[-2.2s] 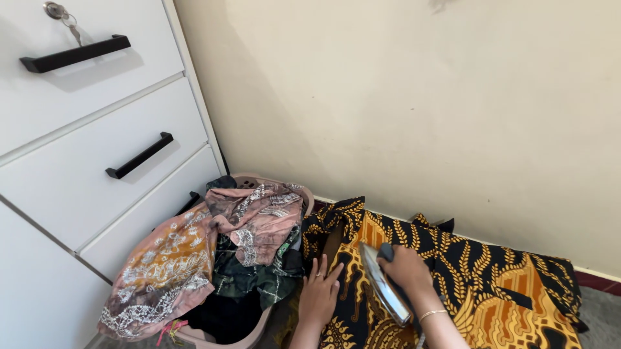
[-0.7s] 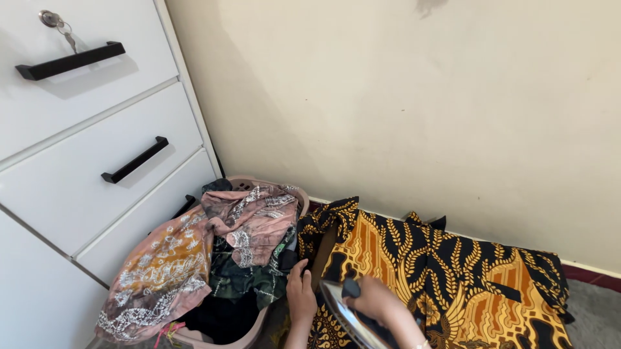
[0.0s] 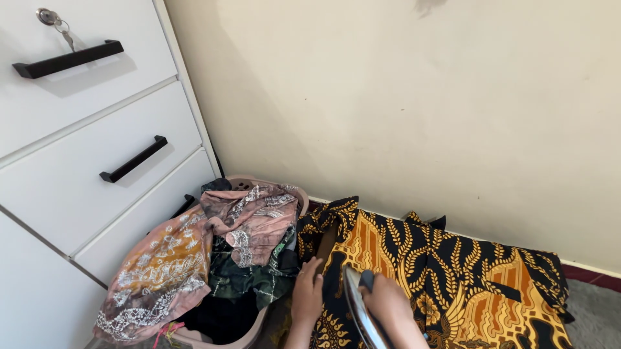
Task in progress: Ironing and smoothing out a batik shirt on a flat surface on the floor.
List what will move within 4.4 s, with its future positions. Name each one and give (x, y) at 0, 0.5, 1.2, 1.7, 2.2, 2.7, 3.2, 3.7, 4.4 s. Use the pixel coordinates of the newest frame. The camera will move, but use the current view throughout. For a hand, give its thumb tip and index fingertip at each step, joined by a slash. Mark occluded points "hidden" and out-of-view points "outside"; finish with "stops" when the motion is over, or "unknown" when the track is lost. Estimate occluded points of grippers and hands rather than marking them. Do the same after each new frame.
chrome and dark clothes iron: (364, 307) (367, 277) (371, 289) (373, 317) (380, 317) (386, 287) (389, 270) (388, 294) (386, 323)
left hand: (319, 273)/(321, 260) (329, 276)/(332, 261) (324, 277)/(328, 263) (320, 287)/(336, 263) (327, 277)/(337, 263) (358, 280)/(358, 255) stops
right hand: (360, 290)/(372, 291) (365, 253)/(381, 253) (372, 262)/(386, 266) (379, 293)/(393, 296) (384, 293)/(398, 298) (390, 260)/(404, 267) (394, 243)/(406, 250) (394, 269)/(406, 276) (392, 311)/(405, 316)

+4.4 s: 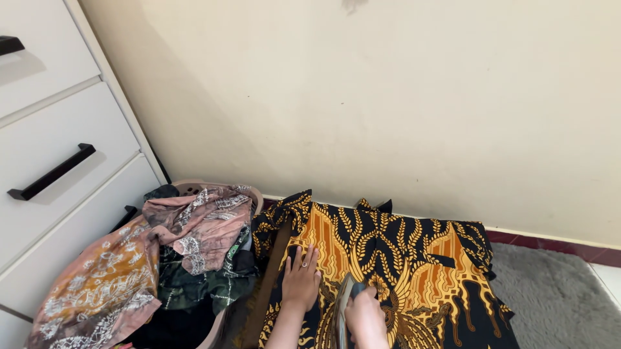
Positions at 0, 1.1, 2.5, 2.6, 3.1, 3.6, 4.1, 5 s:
chrome and dark clothes iron: (347, 310) (345, 260) (400, 301) (398, 304) (398, 299) (390, 270) (383, 259) (393, 323)
left hand: (317, 271)/(315, 249) (314, 268)/(312, 247) (348, 275)/(338, 251) (359, 285)/(352, 262) (362, 289)/(352, 265) (362, 292)/(351, 266) (360, 288)/(350, 264) (359, 286)/(352, 262)
right hand: (352, 297)/(365, 300) (345, 236)/(357, 239) (401, 287)/(416, 287) (402, 293)/(416, 294) (401, 282)/(414, 285) (389, 246)/(401, 251) (382, 236)/(395, 241) (399, 323)/(410, 314)

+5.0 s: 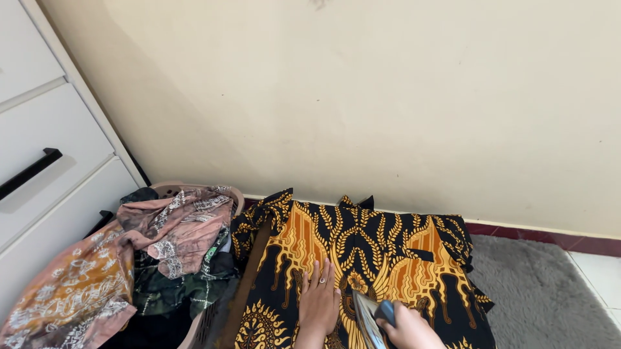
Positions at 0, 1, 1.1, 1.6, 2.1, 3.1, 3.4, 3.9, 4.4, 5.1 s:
chrome and dark clothes iron: (375, 321) (377, 274) (377, 272) (382, 293) (393, 341) (401, 291) (400, 276) (426, 309) (459, 348) (456, 308)
left hand: (339, 285)/(331, 262) (341, 284)/(330, 260) (341, 285)/(331, 259) (342, 287)/(332, 260) (341, 288)/(331, 261) (358, 302)/(331, 263) (355, 301)/(330, 262) stops
right hand: (380, 321)/(391, 311) (375, 250)/(387, 257) (376, 247)/(388, 255) (378, 270)/(391, 274) (395, 328)/(407, 327) (399, 265)/(415, 270) (399, 251)/(412, 258) (426, 284)/(442, 291) (464, 340)/(486, 342) (458, 282)/(477, 294)

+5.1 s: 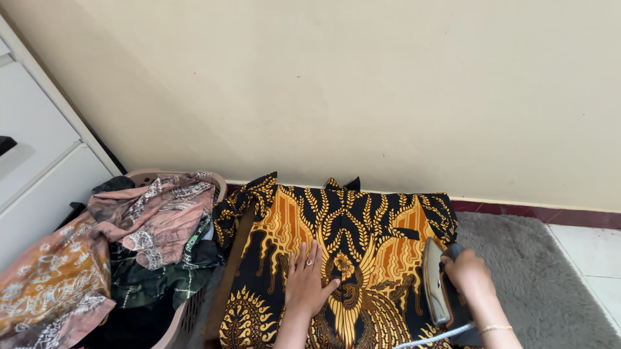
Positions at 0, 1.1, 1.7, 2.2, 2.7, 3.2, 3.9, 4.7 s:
chrome and dark clothes iron: (441, 282) (465, 328) (447, 318) (415, 272) (398, 261) (386, 302) (383, 302) (365, 243)
left hand: (340, 280)/(317, 244) (340, 278)/(321, 245) (370, 279)/(362, 252) (371, 281)/(364, 254) (371, 284)/(359, 254) (356, 278)/(349, 253) (342, 275)/(343, 258) (339, 274)/(339, 256)
right hand: (442, 257)/(460, 267) (471, 319)/(489, 323) (453, 308)/(466, 304) (412, 249)/(425, 252) (392, 238)/(403, 243) (387, 293)/(394, 287) (384, 295)/(398, 291) (362, 219)/(374, 225)

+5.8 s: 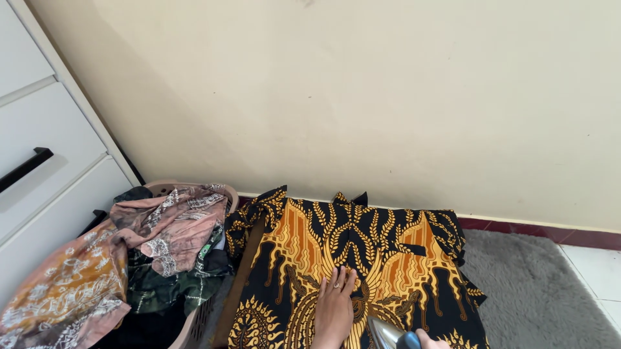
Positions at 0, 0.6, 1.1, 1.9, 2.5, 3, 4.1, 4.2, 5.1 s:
chrome and dark clothes iron: (392, 336) (401, 290) (395, 263) (449, 334) (459, 321) (448, 293) outside (532, 347) outside
right hand: (405, 338)/(414, 322) (398, 271)/(414, 268) (393, 239)/(407, 244) (456, 338)/(468, 331) (461, 304)/(479, 308) (448, 270)/(464, 276) (527, 339)/(534, 344) (537, 340)/(547, 346) outside

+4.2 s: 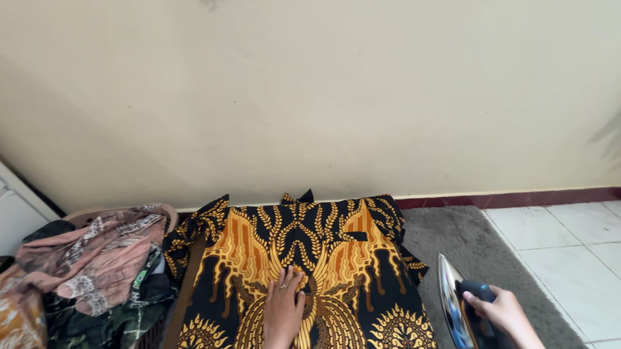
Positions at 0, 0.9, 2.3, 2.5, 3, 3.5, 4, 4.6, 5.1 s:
chrome and dark clothes iron: (461, 302) (460, 310) (472, 337) stops
black and gold batik shirt: (301, 275) (301, 275) (301, 275) (301, 275) (296, 277) (294, 277) (298, 278) (288, 296) (287, 298)
left hand: (302, 291)/(298, 274) (299, 295)/(297, 277) (298, 291)/(292, 272) (296, 293)/(291, 273) (354, 296)/(356, 277) (370, 298)/(370, 284) (343, 277)/(338, 264) (309, 288)/(306, 274) (313, 295)/(311, 286)
right hand: (466, 295)/(474, 299) (490, 317)/(479, 315) (507, 321)/(497, 328) (503, 288)/(498, 294) (399, 290)/(405, 292) (400, 287)/(405, 292) (391, 294)/(385, 294) (358, 273)/(350, 281) (349, 295)/(343, 294)

